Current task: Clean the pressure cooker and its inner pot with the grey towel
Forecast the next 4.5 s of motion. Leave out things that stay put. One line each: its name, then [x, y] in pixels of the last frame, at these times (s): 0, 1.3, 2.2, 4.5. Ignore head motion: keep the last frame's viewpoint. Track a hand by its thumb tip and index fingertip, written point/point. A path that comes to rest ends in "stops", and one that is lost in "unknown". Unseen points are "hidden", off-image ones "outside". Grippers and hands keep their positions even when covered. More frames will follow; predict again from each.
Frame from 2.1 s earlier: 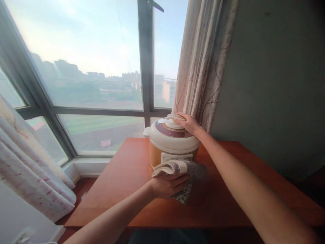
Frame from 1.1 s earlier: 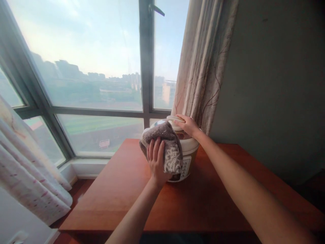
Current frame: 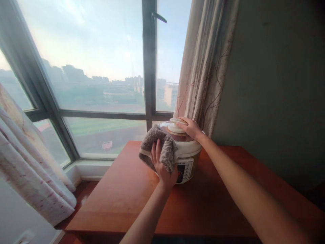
grey patterned towel: [158, 148] [155, 152] [155, 133] [149, 140]
left hand: [179, 162]/[173, 145] [168, 162]/[163, 149] [168, 139]/[168, 129] [154, 147]/[151, 136]

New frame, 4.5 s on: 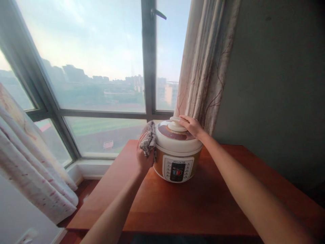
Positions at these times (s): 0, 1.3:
grey patterned towel: [149, 140] [148, 150]

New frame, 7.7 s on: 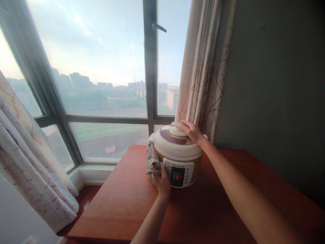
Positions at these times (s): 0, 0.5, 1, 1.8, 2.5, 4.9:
grey patterned towel: [153, 163] [162, 141] [162, 125] [169, 142] [178, 152] hidden
left hand: [162, 163]/[157, 159] [179, 148]/[177, 134] [167, 127]/[168, 126] [187, 162]/[190, 142] [185, 173]/[193, 154] unknown
right hand: [180, 125]/[179, 121] [180, 125]/[179, 122] [180, 124]/[179, 121] [183, 120]/[178, 123] [191, 124]/[189, 125] [170, 126]/[176, 127]

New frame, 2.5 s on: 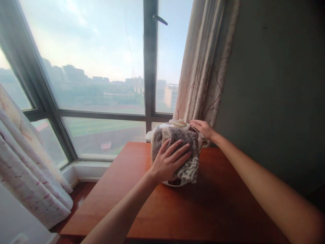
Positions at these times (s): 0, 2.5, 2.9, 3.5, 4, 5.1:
grey patterned towel: [177, 150] hidden [147, 138] stops
white and brown pressure cooker lid: [178, 132] [174, 137] [175, 132] [233, 140] [245, 185] [231, 185]
right hand: [190, 123]/[188, 123] [168, 124]/[174, 125] [173, 116]/[178, 115] [230, 119]/[235, 119] [236, 161]/[240, 159] [222, 164]/[225, 164]

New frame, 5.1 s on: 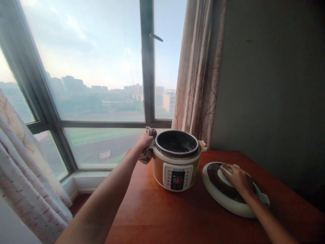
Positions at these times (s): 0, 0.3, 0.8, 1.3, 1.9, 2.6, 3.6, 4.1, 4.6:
grey patterned towel: [148, 144] [148, 143] [150, 133] [156, 137] [158, 134] [160, 127] [158, 114] [144, 163] [145, 191]
gold and white pressure cooker body: [176, 168] [176, 168] [176, 168] [176, 168] [176, 166] [176, 152] [179, 146] stops
dark-lined inner pot: [177, 144] [177, 144] [177, 144] [176, 143] [176, 141] [177, 133] [180, 120] [185, 163] [180, 194]
left hand: [152, 138]/[152, 139] [153, 138]/[153, 139] [157, 132]/[153, 131] [160, 143]/[157, 136] [159, 141]/[157, 135] [162, 133]/[160, 129] [162, 113]/[158, 109] [151, 160]/[147, 156] [149, 187]/[149, 182]
right hand: [222, 167]/[226, 166] [222, 166]/[225, 166] [200, 141]/[200, 142] [190, 145]/[194, 149] [193, 143]/[195, 145] [190, 134]/[193, 135] [198, 121]/[196, 120] [213, 168]/[218, 154] [204, 200]/[209, 187]

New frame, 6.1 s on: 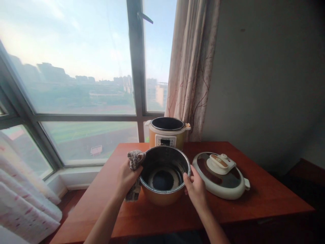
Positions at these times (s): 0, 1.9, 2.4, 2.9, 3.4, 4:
grey patterned towel: [135, 171] [167, 158] [175, 186] [172, 200] [166, 193] [164, 194]
left hand: [139, 166]/[140, 163] [163, 160]/[166, 155] [157, 192]/[168, 189] [151, 210]/[164, 204] [146, 174]/[142, 161] [144, 174]/[141, 160]
right hand: [183, 172]/[186, 165] [180, 153]/[179, 147] [192, 183]/[187, 177] [192, 195]/[185, 192] [158, 209]/[167, 194] [158, 215]/[163, 193]

